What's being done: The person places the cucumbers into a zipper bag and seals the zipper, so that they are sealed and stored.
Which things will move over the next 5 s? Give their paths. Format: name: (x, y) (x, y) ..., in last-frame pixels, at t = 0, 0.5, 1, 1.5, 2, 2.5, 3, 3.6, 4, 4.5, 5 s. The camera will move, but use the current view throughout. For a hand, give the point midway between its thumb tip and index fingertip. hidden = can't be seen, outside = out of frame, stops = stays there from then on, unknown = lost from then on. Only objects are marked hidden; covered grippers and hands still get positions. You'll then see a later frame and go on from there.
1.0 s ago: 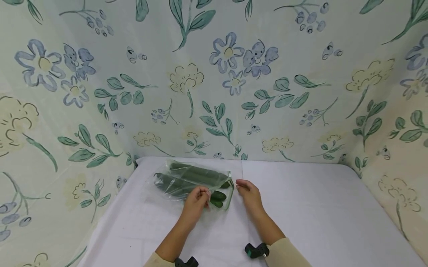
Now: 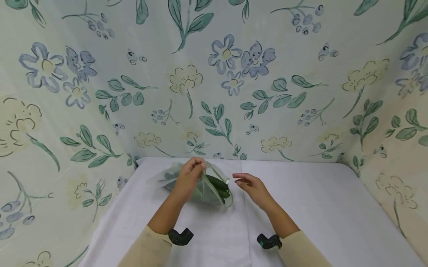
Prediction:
clear zipper bag of cucumbers: (198, 185) (208, 183) (218, 177) (225, 170) (229, 167) (230, 168) (228, 168) stops
left hand: (209, 165) (205, 150) (194, 130) (197, 128) (205, 136) (221, 135) (244, 136) (260, 134) stops
right hand: (239, 179) (240, 178) (255, 159) (262, 146) (274, 135) (274, 136) (270, 136) (267, 135) stops

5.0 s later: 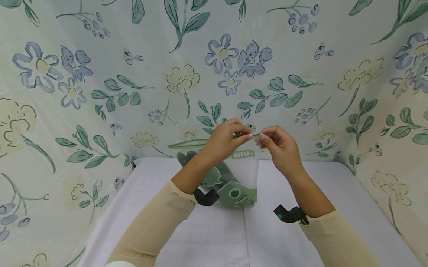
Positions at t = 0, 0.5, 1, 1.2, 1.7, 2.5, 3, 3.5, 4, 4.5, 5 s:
clear zipper bag of cucumbers: (224, 169) (224, 169) (226, 169) (227, 169) (229, 169) (232, 170) (234, 170) (236, 170) (237, 170) (232, 165) (231, 140)
left hand: (255, 136) (252, 136) (250, 137) (249, 137) (244, 140) (228, 139) (215, 138) (203, 137) (197, 139) (198, 132) (201, 126)
right hand: (264, 135) (266, 135) (270, 135) (272, 136) (276, 137) (280, 137) (283, 137) (287, 137) (287, 138) (278, 131) (275, 124)

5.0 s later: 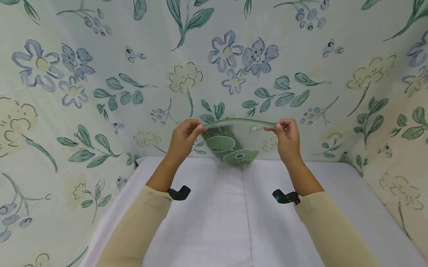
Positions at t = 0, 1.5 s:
clear zipper bag of cucumbers: (235, 141) (236, 186)
left hand: (205, 126) (210, 208)
right hand: (281, 124) (279, 199)

